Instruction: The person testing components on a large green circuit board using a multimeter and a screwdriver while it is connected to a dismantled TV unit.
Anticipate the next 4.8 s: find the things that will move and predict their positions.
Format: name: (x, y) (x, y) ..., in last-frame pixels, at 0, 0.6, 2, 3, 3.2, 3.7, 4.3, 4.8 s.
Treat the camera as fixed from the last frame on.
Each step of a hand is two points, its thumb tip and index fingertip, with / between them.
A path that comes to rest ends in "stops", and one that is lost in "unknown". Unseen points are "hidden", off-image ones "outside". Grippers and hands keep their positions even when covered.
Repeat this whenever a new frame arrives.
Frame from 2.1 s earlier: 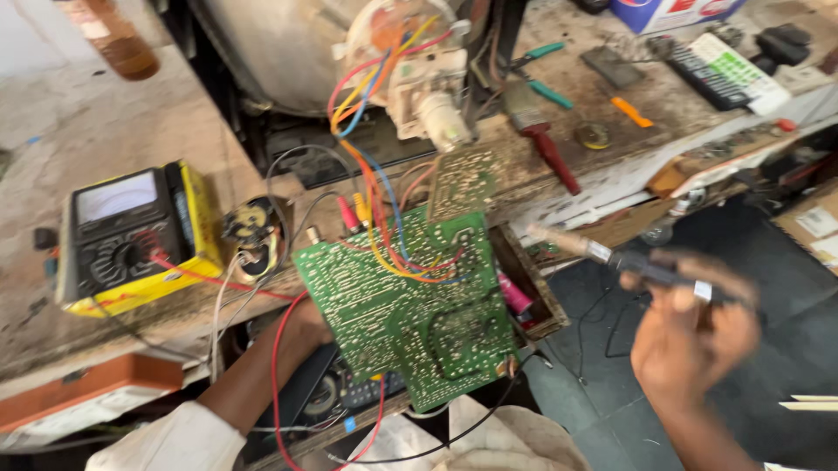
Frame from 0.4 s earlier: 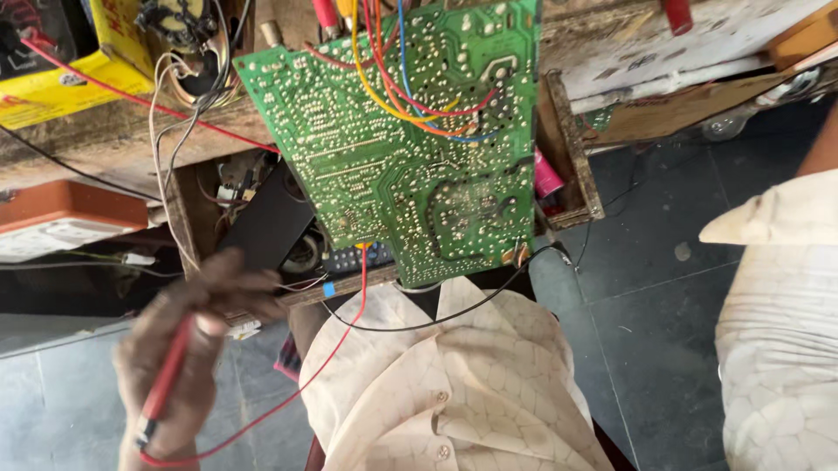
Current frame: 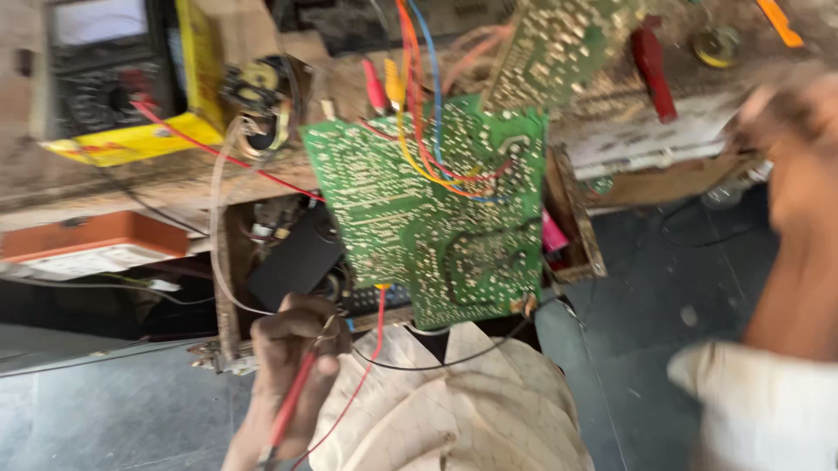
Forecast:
red multimeter probe: (293, 392) (349, 360) (397, 311) stops
grey and black multimeter probe: (563, 301) (578, 269) (538, 365) (477, 398) (478, 395) (460, 418) (491, 380) (484, 412)
left hand: (338, 355)/(324, 328) (389, 335)/(373, 280) (430, 275)/(426, 269) (431, 285)/(421, 277) (435, 284)/(424, 274) (432, 286)/(421, 278) (432, 278)/(421, 263) (432, 280)/(421, 270)

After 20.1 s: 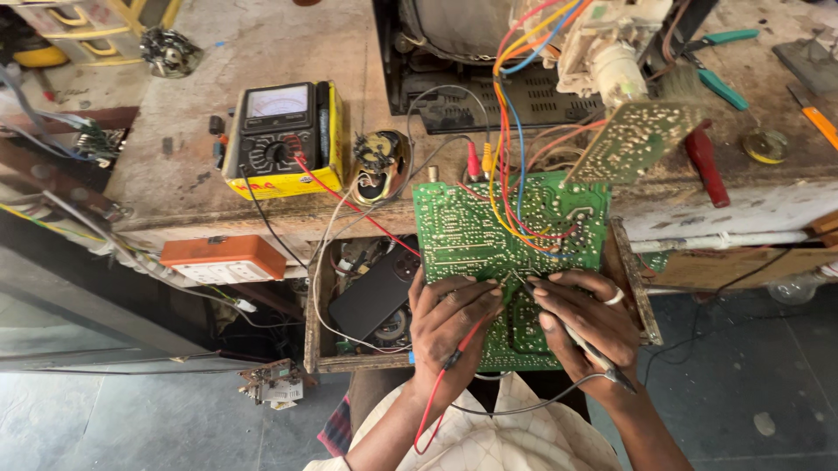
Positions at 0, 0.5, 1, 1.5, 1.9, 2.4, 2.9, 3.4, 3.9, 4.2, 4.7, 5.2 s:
red multimeter probe: (467, 339) (471, 340) (467, 342) hidden hidden hidden hidden hidden hidden (426, 344) (452, 344) (456, 341)
grey and black multimeter probe: (579, 339) (579, 341) (577, 340) (571, 319) (568, 310) (557, 306) (579, 321) (581, 318) (594, 325) (588, 331) (588, 346) (584, 345)
left hand: (500, 311)/(499, 295) (496, 321)/(499, 303) (495, 317)/(496, 303) (460, 445)/(431, 437) outside/(401, 463) outside outside/(413, 470) outside/(424, 437) (393, 413)/(421, 342) (454, 331)/(456, 296) (488, 314)/(486, 300) (490, 309)/(492, 296)
right hand: (541, 309)/(538, 290) (543, 313)/(539, 292) (544, 310)/(541, 292) (555, 313)/(555, 283) (553, 308)/(555, 278) (538, 299)/(539, 274) (551, 306)/(554, 279) (555, 306)/(555, 277) (574, 309)/(579, 281) (563, 304)/(573, 289) (548, 313)/(551, 298) (542, 311)/(545, 297)

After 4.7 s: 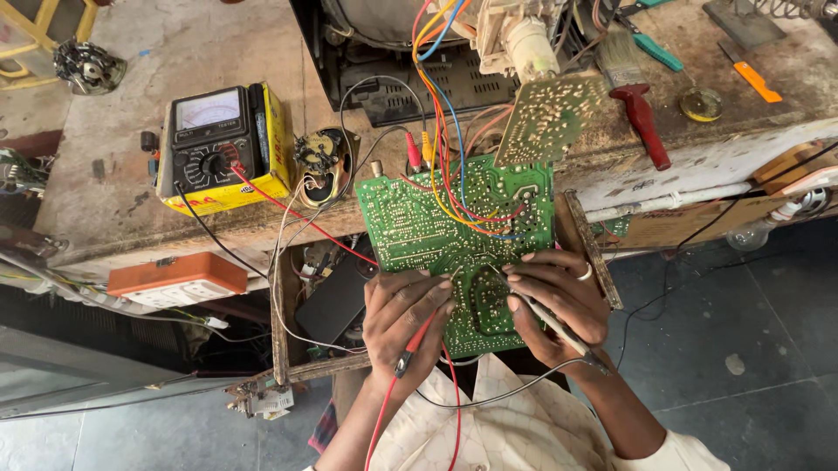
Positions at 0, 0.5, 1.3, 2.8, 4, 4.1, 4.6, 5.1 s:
red multimeter probe: (419, 336) (424, 333) (439, 336) (436, 339) (445, 341) (441, 340) (432, 342) (431, 340)
grey and black multimeter probe: (551, 321) (548, 320) (543, 318) (535, 314) (540, 317) stops
left hand: (453, 302)/(448, 288) (455, 296)/(454, 283) (460, 302)/(469, 283) (462, 305)/(468, 285) (463, 307)/(474, 287) (463, 306)/(471, 286) (458, 304)/(461, 288) (457, 303)/(461, 290)

